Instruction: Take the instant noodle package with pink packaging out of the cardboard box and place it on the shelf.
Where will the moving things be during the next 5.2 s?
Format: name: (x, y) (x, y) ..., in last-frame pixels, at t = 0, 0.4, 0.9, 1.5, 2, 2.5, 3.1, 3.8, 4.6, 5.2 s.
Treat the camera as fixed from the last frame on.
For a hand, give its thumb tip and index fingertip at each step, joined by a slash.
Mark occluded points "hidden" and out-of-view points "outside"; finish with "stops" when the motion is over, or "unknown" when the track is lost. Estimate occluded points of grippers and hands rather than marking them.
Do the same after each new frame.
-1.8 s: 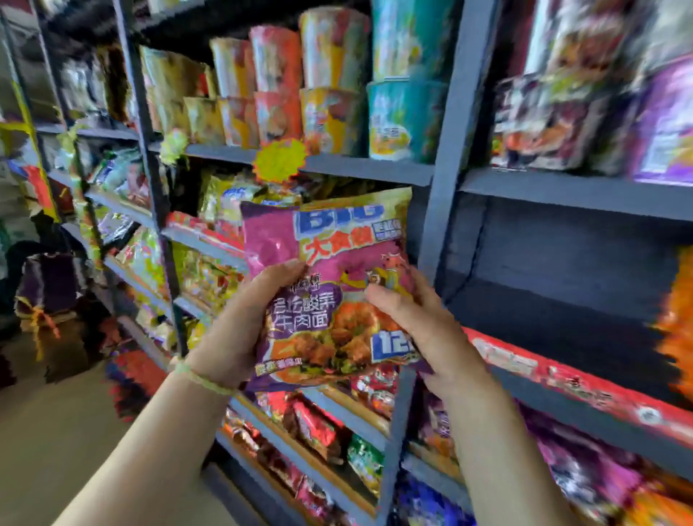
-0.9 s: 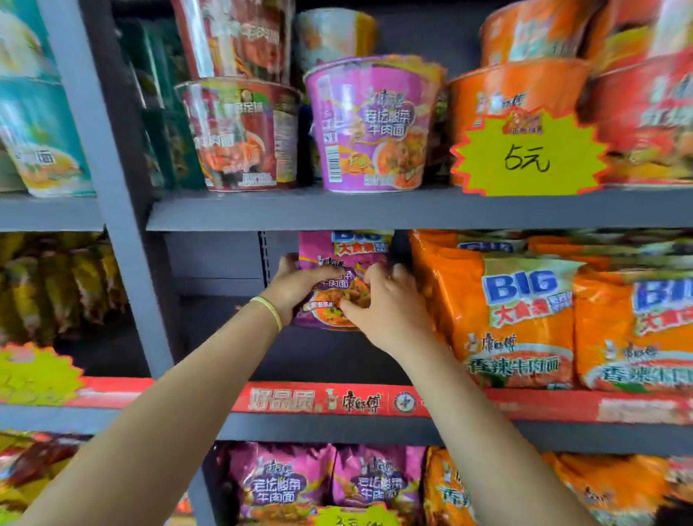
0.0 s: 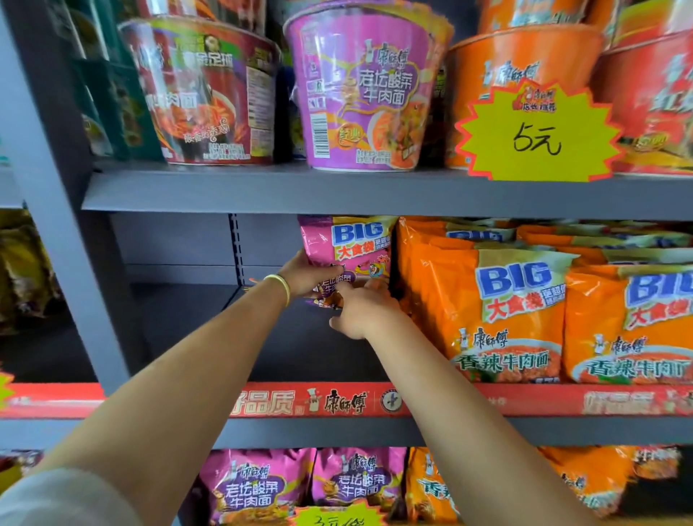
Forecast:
pink instant noodle packs: (349, 258) (354, 218) stops
pink instant noodle pack: hidden hidden hidden hidden hidden hidden hidden hidden outside (147, 493)
left hand: (343, 270)/(336, 256) (266, 257)/(276, 245) unknown
right hand: (334, 321)/(341, 286) (304, 276)/(313, 288) unknown

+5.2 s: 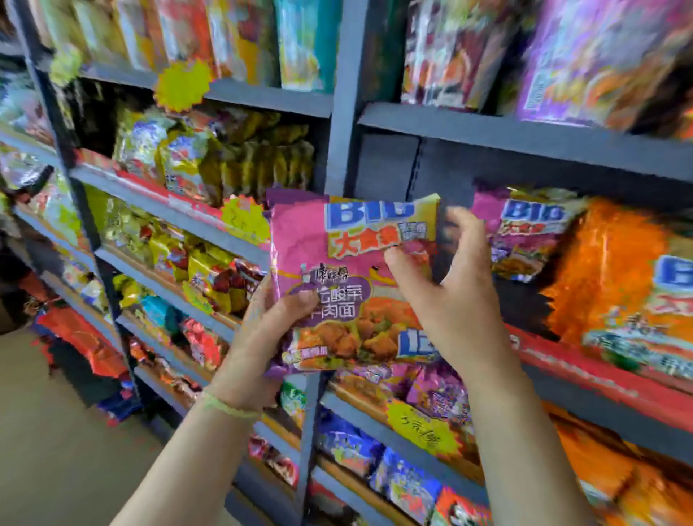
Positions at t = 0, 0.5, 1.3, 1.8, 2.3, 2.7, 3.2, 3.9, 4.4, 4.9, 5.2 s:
pink instant noodle pack: (355, 282) (457, 246) (481, 248) (496, 242) (493, 243) (488, 242) (488, 238) (488, 242) (507, 242) stops
left hand: (328, 304)/(325, 276) (464, 257)/(472, 245) (490, 270)/(485, 245) (505, 242)/(489, 231) (490, 233)/(473, 223) (477, 225)/(466, 222) (488, 212)/(470, 232) (476, 224)/(465, 219) (437, 215)/(453, 206) outside outside
right hand: (385, 251)/(428, 215) (494, 227)/(513, 227) (514, 271)/(547, 237) (487, 274)/(507, 238) (491, 270)/(510, 240) (493, 261)/(515, 225) (494, 268)/(506, 207) (492, 261)/(511, 204) (481, 232)/(482, 238) outside outside

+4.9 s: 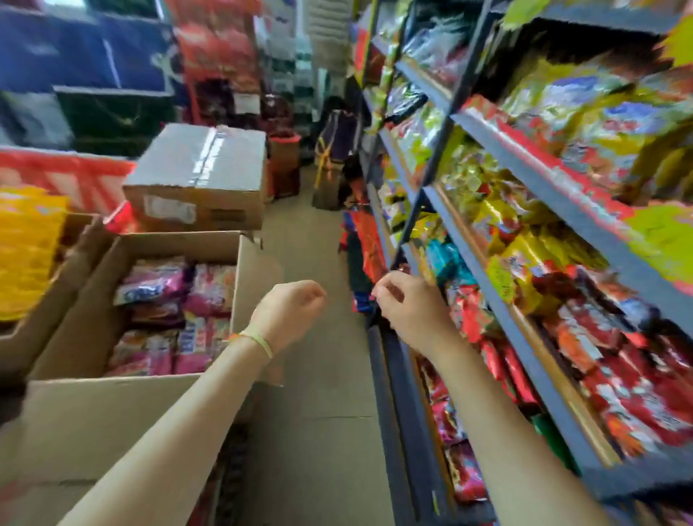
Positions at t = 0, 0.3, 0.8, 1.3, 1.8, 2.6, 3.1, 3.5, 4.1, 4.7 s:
pink instant noodle pack: (202, 345) (202, 345) (196, 345) (208, 367) (150, 302) (114, 332) (118, 316) (184, 260) (595, 294) hidden
pink instant noodle pack: (212, 289) (212, 289) (212, 289) (212, 289) (212, 289) (201, 303) (181, 287) (231, 269) (629, 419) hidden
left hand: (321, 302)/(327, 305) (149, 332)/(155, 335) (138, 340)/(137, 351) (138, 337)/(135, 347) (133, 304)/(136, 312) (112, 328)/(98, 338) (115, 312)/(101, 316) (190, 250)/(208, 255) (620, 394)/(580, 351) unknown
right hand: (378, 289)/(378, 300) (201, 302)/(200, 311) (190, 339)/(212, 322) (187, 362)/(215, 329) (147, 276)/(155, 285) (191, 314)/(226, 275) (176, 289)/(191, 278) (243, 259)/(248, 257) (657, 417)/(692, 398) unknown

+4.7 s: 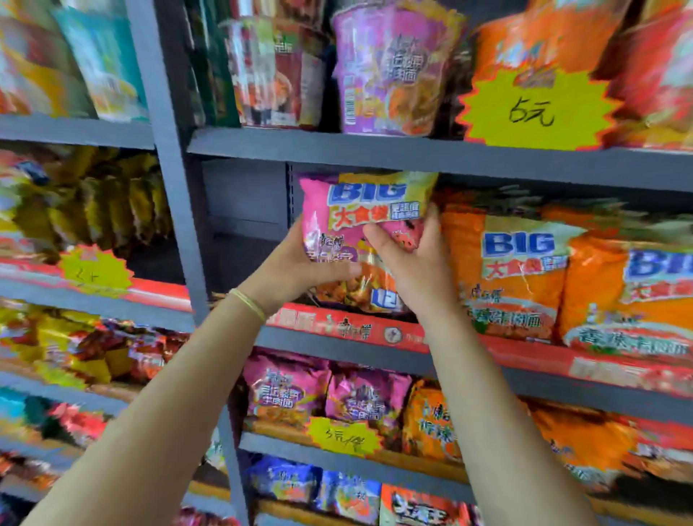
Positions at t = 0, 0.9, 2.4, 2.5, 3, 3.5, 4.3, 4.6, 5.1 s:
pink instant noodle pack: (364, 239) (378, 258) hidden hidden hidden hidden hidden hidden hidden
left hand: (355, 274)/(347, 223) (364, 274)/(342, 249) unknown
right hand: (362, 219)/(394, 197) (357, 262)/(374, 223) unknown

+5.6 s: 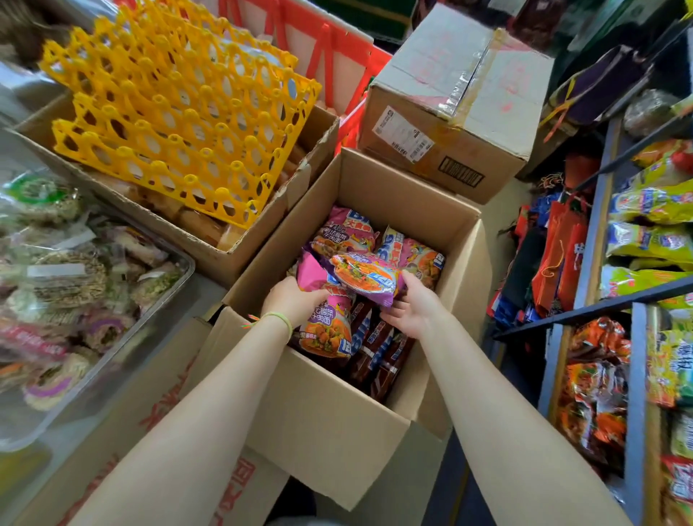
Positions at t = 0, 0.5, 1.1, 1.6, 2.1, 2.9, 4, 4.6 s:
pink instant noodle pack: (324, 307) (329, 296) (621, 322) hidden hidden hidden hidden hidden
pink instant noodle pack: (366, 275) (390, 243) (679, 360) hidden hidden hidden hidden hidden
left hand: (328, 290)/(307, 292) (333, 276)/(318, 284) (682, 329)/(656, 331) unknown
right hand: (395, 270)/(388, 287) (398, 244)/(384, 245) outside unknown

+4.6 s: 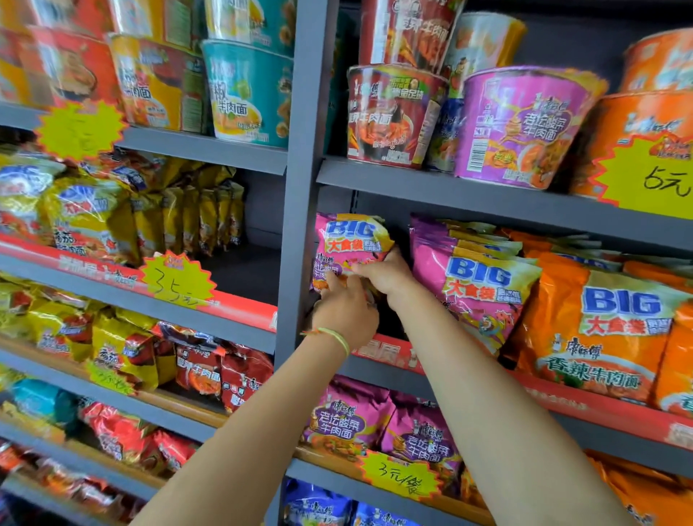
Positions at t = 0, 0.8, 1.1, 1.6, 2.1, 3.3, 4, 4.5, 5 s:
pink instant noodle pack: (351, 249) (354, 247) (361, 246) (369, 244) (365, 248) (346, 271) (359, 242) (370, 242) (370, 237)
left hand: (365, 307)/(351, 285) (347, 286)/(337, 255) (350, 299)/(344, 279) (352, 295)/(343, 273) (349, 285)/(358, 266) (343, 292)/(347, 272) (373, 280)/(370, 271) (375, 280)/(364, 261) (375, 278)/(371, 261)
right hand: (348, 270)/(367, 252) (359, 262)/(352, 224) (342, 266)/(334, 232) (355, 258)/(352, 235) (388, 244)/(373, 221) (350, 310)/(335, 274) (391, 228)/(384, 203) (387, 261)/(395, 249) (378, 257)/(375, 246)

